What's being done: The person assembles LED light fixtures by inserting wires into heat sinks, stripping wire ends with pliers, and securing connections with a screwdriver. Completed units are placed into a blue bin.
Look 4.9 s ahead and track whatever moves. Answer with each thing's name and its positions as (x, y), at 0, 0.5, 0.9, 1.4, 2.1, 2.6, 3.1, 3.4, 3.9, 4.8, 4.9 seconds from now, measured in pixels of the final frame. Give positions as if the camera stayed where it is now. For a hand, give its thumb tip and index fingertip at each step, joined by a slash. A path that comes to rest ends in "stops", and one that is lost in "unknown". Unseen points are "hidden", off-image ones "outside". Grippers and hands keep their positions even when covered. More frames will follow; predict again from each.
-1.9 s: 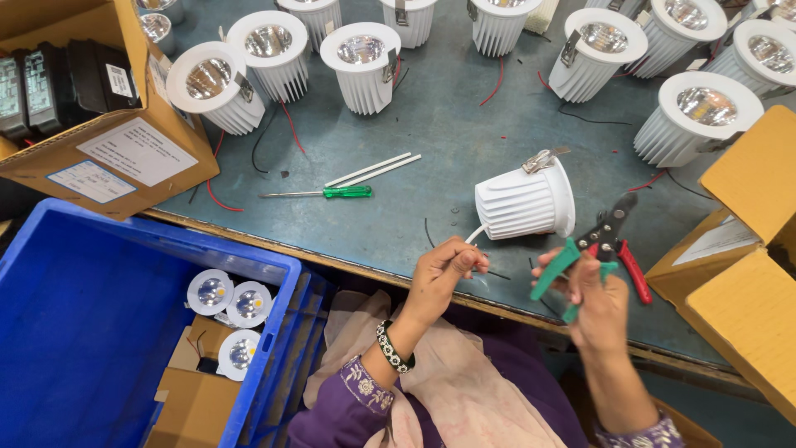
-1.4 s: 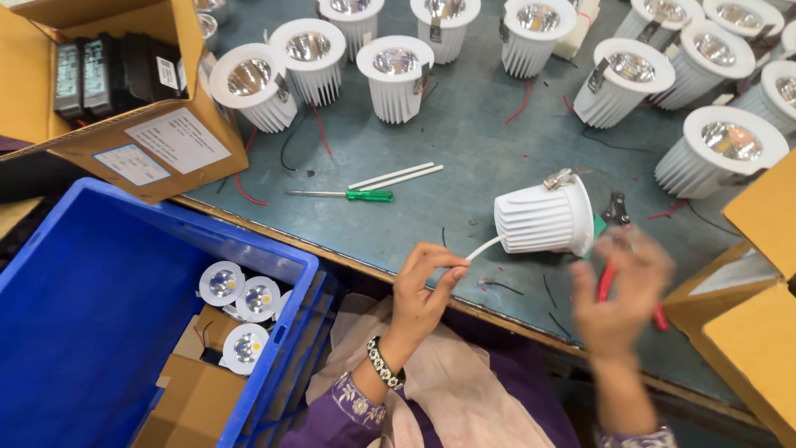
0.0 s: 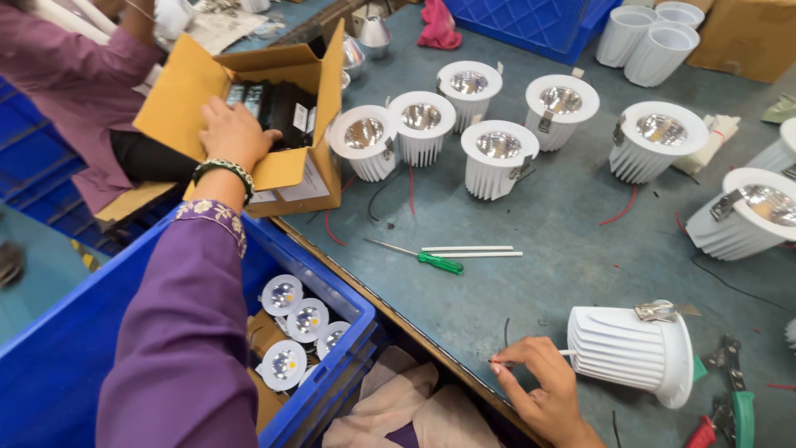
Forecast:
white finned LED light fixture: (631, 351) (631, 352) (626, 343) (623, 337) (631, 349) stops
black LED driver: hidden hidden hidden (302, 95) (476, 319) (465, 313) stops
left hand: (280, 136)/(239, 115) (280, 90)/(250, 70) (272, 90)/(251, 71) (300, 100)/(298, 75) (474, 341)/(494, 307) (514, 369)/(511, 345) (507, 344)/(500, 340) (506, 342)/(506, 336) (500, 357)/(498, 340) (462, 340)/(461, 332) (460, 337)/(457, 324)
right hand: (496, 365)/(501, 362) (497, 368)/(500, 361) (494, 364)/(501, 356) (508, 351)/(510, 348) (534, 347)/(534, 345) (517, 354)/(515, 352) (521, 349)/(517, 347) (523, 348)/(519, 347) (516, 351)/(514, 352) (510, 357)/(509, 352) (508, 360)/(507, 355)

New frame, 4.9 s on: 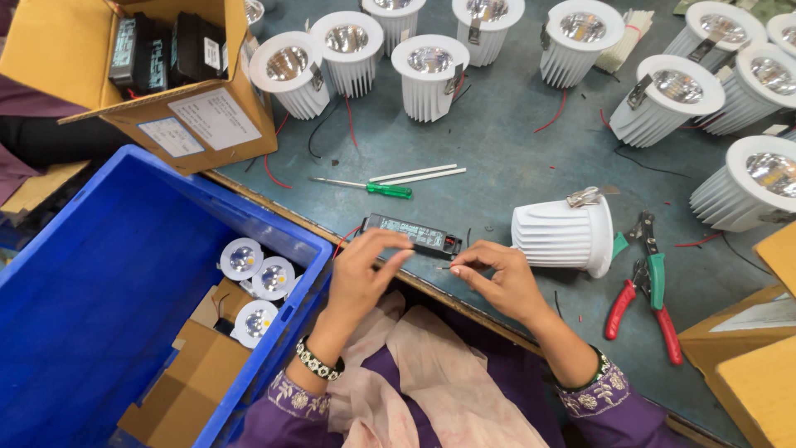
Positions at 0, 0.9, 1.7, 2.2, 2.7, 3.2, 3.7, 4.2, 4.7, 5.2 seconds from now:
white finned LED light fixture: (562, 235) (559, 234) (586, 243) (588, 250) (585, 251) (585, 252) (584, 253) (583, 254) (585, 253) (583, 247)
green-handled screwdriver: (372, 188) (374, 190) (390, 183) (409, 208) (413, 211) (418, 215) (415, 216) (420, 220) (429, 229) (429, 233)
left hand: (409, 254)/(404, 242) (386, 206)/(388, 200) (395, 187)/(395, 168) (421, 206)/(415, 195) (427, 208)/(420, 198) (427, 213)/(428, 203) (426, 212)/(427, 204) (430, 216)/(430, 208) (435, 229)/(437, 213) (433, 231)/(433, 216)
right hand: (457, 269)/(456, 265) (460, 268)/(458, 265) (470, 246)/(471, 243) (469, 246)/(470, 241) (468, 248)/(469, 242) (467, 248)/(468, 243) (467, 249)/(467, 244) (467, 250)/(465, 247) (462, 247)/(463, 242) (459, 246)/(461, 241)

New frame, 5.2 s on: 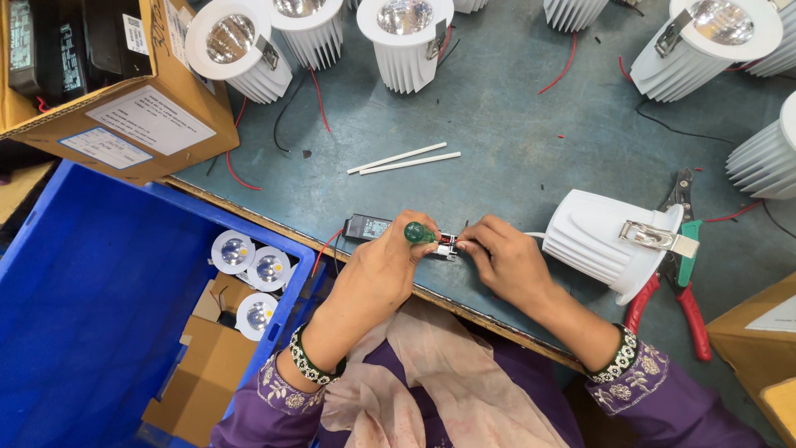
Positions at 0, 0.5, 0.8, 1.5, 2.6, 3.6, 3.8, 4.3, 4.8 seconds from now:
green-handled screwdriver: (423, 235) (422, 236) (419, 237) (422, 241) (420, 244) (420, 246) (419, 245) (404, 236) (406, 235)

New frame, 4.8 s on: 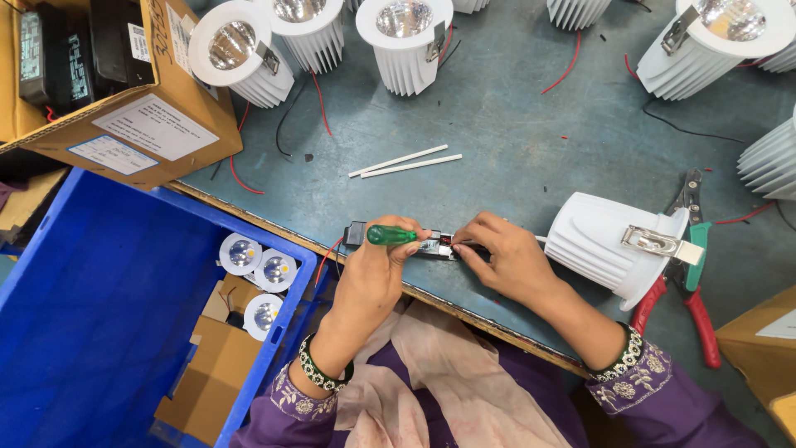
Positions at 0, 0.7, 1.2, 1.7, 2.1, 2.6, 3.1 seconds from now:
green-handled screwdriver: (404, 236) (425, 229) (429, 229) (434, 228) (433, 229) (436, 232) (424, 229)
left hand: (410, 240)/(408, 225) (426, 238)/(426, 218) (431, 238)/(429, 219) (434, 240)/(432, 220) (436, 241)/(430, 221) (430, 242)/(428, 220) (423, 241)/(420, 219)
right hand: (457, 250)/(456, 241) (461, 243)/(460, 235) (461, 242)/(459, 237) (464, 242)/(469, 216) (462, 240)/(466, 221) (462, 240)/(458, 229) (459, 245)/(464, 240)

